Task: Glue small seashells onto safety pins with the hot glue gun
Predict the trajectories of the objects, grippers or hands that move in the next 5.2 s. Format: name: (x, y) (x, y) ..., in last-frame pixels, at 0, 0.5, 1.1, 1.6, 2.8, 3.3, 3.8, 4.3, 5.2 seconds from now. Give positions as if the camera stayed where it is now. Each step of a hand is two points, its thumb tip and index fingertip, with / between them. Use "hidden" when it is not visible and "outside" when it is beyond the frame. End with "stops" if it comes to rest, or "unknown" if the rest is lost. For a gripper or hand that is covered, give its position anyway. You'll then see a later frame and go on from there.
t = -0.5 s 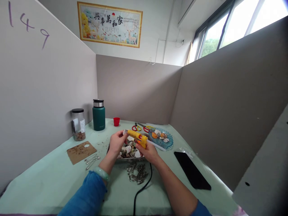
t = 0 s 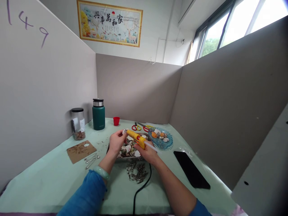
yellow hot glue gun: (136, 137) (136, 138) (136, 139) (135, 139) (139, 147) stops
small pink-white seashell piece: (124, 132) (124, 132) (124, 132) (123, 132) (135, 137) stops
left hand: (129, 132)/(128, 133) (128, 131)/(127, 133) (128, 131)/(127, 133) (127, 131)/(127, 133) (137, 136)/(138, 139) (137, 137)/(138, 140) (138, 136)/(136, 139) (137, 136)/(136, 140) (137, 137)/(135, 138)
right hand: (135, 145)/(136, 145) (134, 146)/(137, 145) (134, 147)/(137, 146) (134, 147)/(136, 145) (139, 139)/(139, 143) stops

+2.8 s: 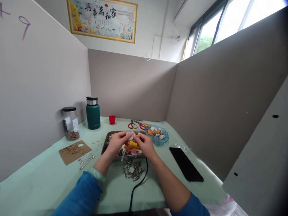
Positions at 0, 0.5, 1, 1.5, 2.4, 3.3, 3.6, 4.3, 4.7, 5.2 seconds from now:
right hand: (135, 137)/(135, 141) (135, 137)/(136, 142) (134, 138)/(135, 143) (135, 137)/(135, 141) (134, 139)/(134, 141) (136, 138)/(135, 133) (135, 138)/(134, 139) stops

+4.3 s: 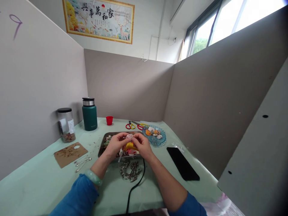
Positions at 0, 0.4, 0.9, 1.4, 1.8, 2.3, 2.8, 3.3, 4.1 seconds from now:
left hand: (132, 138)/(131, 137) (131, 138)/(130, 139) (131, 136)/(130, 138) (132, 138)/(130, 135) (131, 137)/(129, 137) (130, 137)/(128, 139) (128, 134)/(128, 136) (127, 134)/(127, 135) (131, 137)/(129, 138)
right hand: (133, 138)/(132, 139) (133, 139)/(133, 139) (135, 137)/(133, 139) (135, 137)/(134, 139) (132, 138)/(133, 139) (135, 136)/(134, 138) (138, 134)/(137, 137) (137, 134)/(136, 136) (134, 137)/(134, 136)

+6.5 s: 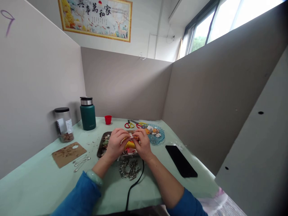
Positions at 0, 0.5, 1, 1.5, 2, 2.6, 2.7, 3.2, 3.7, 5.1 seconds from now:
small pink-white seashell piece: (131, 136) (130, 134) (129, 133) (129, 135) (129, 135) (129, 134) (130, 133) (130, 135) (132, 139) (147, 126)
left hand: (129, 138)/(131, 138) (129, 136)/(128, 132) (130, 136)/(128, 134) (130, 136)/(130, 136) (130, 138)/(129, 134) (130, 138)/(130, 136) (129, 136)/(129, 137) (130, 137)/(128, 136) (125, 139)/(130, 140) (121, 120)/(120, 119)
right hand: (134, 138)/(132, 136) (133, 136)/(133, 137) (134, 135)/(134, 137) (132, 136)/(133, 138) (133, 136)/(132, 137) (133, 135)/(134, 139) (133, 134)/(134, 139) (133, 136)/(134, 135) (136, 140)/(134, 136) (147, 127)/(148, 126)

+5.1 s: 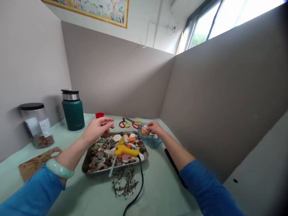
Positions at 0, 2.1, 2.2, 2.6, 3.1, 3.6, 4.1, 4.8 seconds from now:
small pink-white seashell piece: (146, 129) hidden hidden (135, 128) (135, 128) (135, 128) (135, 128) hidden
green thermos bottle: (73, 113) (77, 110) (82, 109) (98, 107) (100, 113) (102, 113) (100, 112) (79, 109)
black and steel thermos lid: (70, 91) (70, 75) (70, 83) (71, 117) (78, 123) (79, 125) (78, 125) (53, 121)
left hand: (115, 123)/(114, 121) (80, 80)/(76, 83) unknown
right hand: (146, 129)/(147, 127) (70, 110)/(82, 98) (76, 109)/(86, 97) (97, 115)/(95, 99) (103, 122)/(95, 107) (104, 121)/(93, 108) (103, 120)/(92, 108) (74, 108)/(85, 98)

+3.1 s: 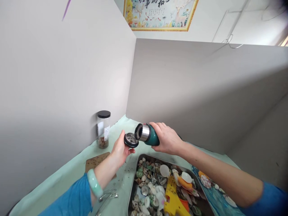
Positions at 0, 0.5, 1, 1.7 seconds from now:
green thermos bottle: (155, 136) (156, 135) (154, 133) (133, 122)
black and steel thermos lid: (131, 140) (131, 142) (130, 141) (115, 137)
left hand: (125, 131)/(132, 136) (126, 133)/(132, 138) (125, 133)/(132, 137) (111, 128)/(121, 131)
right hand: (155, 145)/(149, 125) (155, 144)/(147, 125) (154, 143)/(146, 125) (130, 120)/(140, 109)

